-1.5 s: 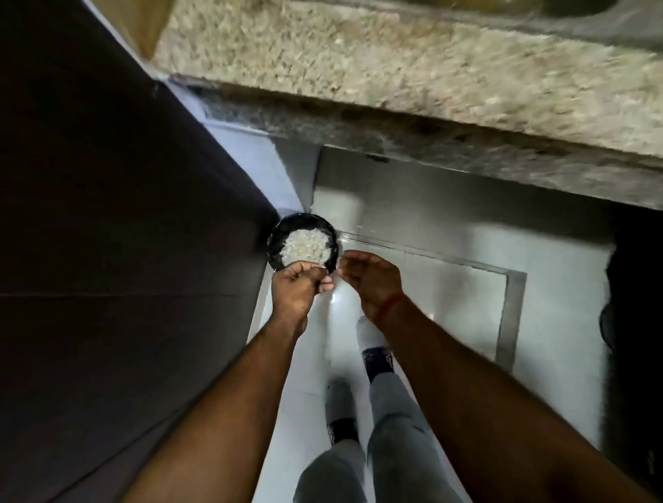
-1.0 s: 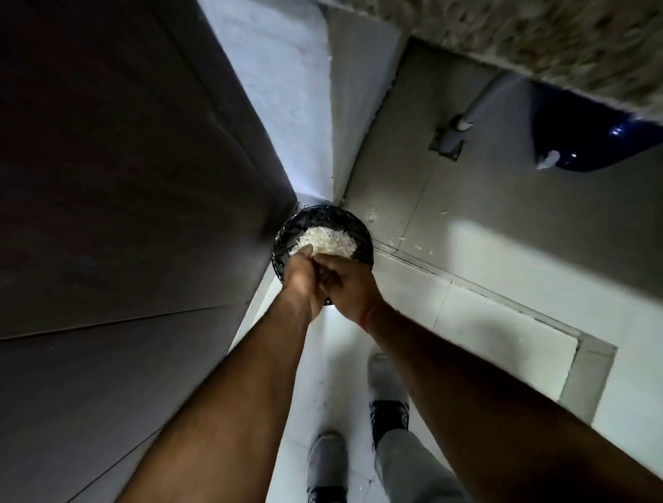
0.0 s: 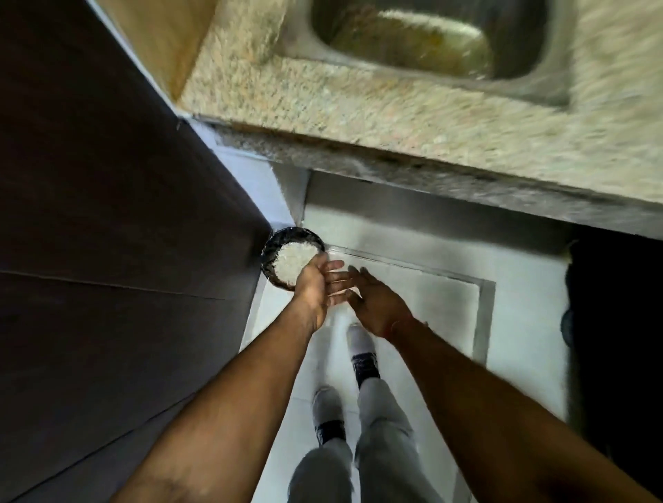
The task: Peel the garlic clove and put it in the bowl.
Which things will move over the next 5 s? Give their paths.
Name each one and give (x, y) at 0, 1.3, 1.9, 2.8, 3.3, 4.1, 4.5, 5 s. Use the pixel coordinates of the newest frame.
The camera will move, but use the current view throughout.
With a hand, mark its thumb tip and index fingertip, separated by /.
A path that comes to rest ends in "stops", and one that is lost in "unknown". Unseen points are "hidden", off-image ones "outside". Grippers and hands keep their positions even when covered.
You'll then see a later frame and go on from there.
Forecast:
left hand: (327, 256)/(346, 267) outside outside outside outside outside outside outside
right hand: (349, 290)/(350, 265) outside outside outside outside outside outside outside

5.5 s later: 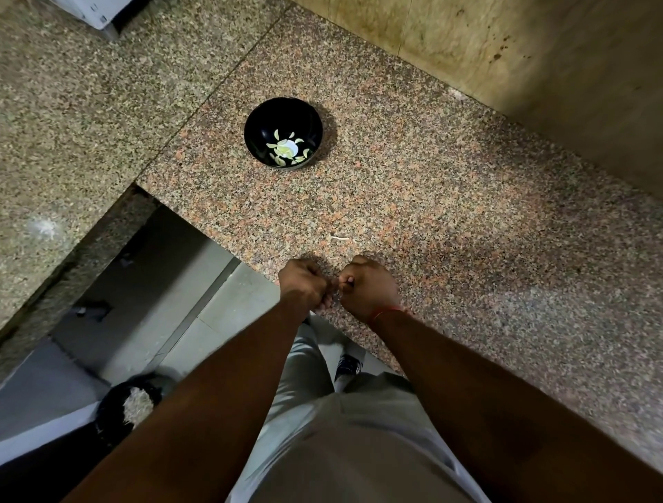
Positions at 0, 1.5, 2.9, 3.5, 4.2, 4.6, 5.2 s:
bits of white garlic peel: hidden (343, 274) (347, 263) stops
left hand: (334, 283)/(323, 284) (342, 278)/(341, 283) (331, 262)/(334, 270) (340, 270)/(343, 273) (342, 266)/(342, 271) stops
right hand: (347, 288)/(348, 290) (348, 283)/(347, 273) (350, 268)/(348, 264) (350, 270)/(350, 263) (351, 273)/(348, 267) (352, 269)/(350, 263) (347, 267)/(346, 262)

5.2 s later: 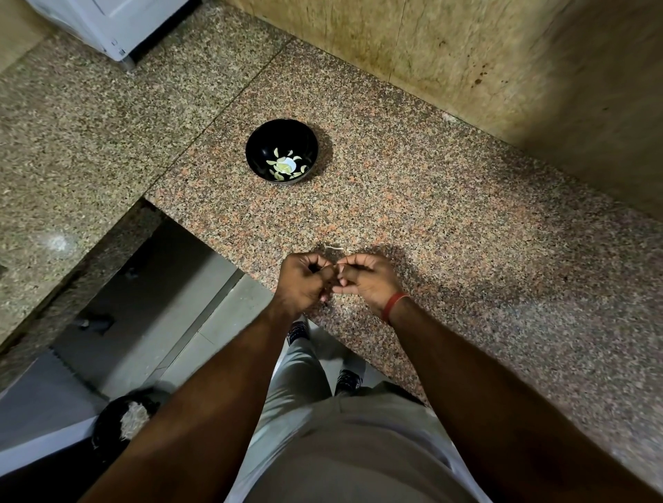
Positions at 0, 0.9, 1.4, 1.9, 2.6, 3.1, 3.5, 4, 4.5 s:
bits of white garlic peel: (338, 269) (337, 264) (338, 267) (335, 264) (339, 262) (331, 266) (324, 268) (307, 276) hidden
left hand: (332, 271)/(332, 276) (334, 267)/(335, 269) (339, 267)/(337, 270) (335, 269)/(334, 274) (335, 265)/(335, 270) (329, 272)/(329, 273) (322, 273)/(323, 269) (303, 287)/(303, 283) (301, 294)/(306, 293)
right hand: (340, 274)/(338, 268) (345, 268)/(342, 261) (344, 268)/(343, 261) (342, 270)/(339, 259) (354, 260)/(353, 254) (370, 257)/(368, 248) (365, 272)/(357, 263) (350, 271)/(319, 254) (349, 305)/(330, 298)

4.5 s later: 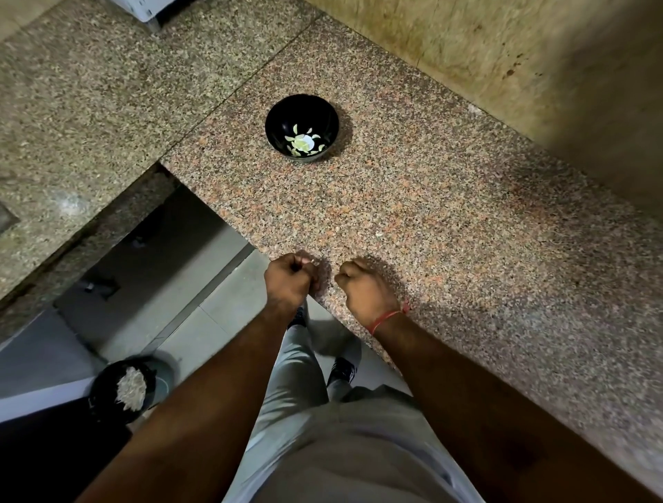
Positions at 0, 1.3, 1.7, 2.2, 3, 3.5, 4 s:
thin pale garlic stem: hidden (117, 393) (38, 424) (85, 403) hidden hidden hidden
bits of white garlic peel: hidden (99, 389) (51, 433) (95, 412) hidden hidden hidden
left hand: (308, 272)/(313, 272) (95, 402)/(94, 401) (51, 445)/(47, 443) (95, 421)/(95, 416) (73, 424)/(75, 415) (26, 434)/(38, 430) (66, 371)/(66, 344)
right hand: (355, 288)/(336, 279) (103, 384)/(106, 375) (52, 424)/(51, 420) (96, 397)/(87, 401) (84, 427)/(71, 421) (50, 418)/(43, 400) (85, 355)/(81, 320)

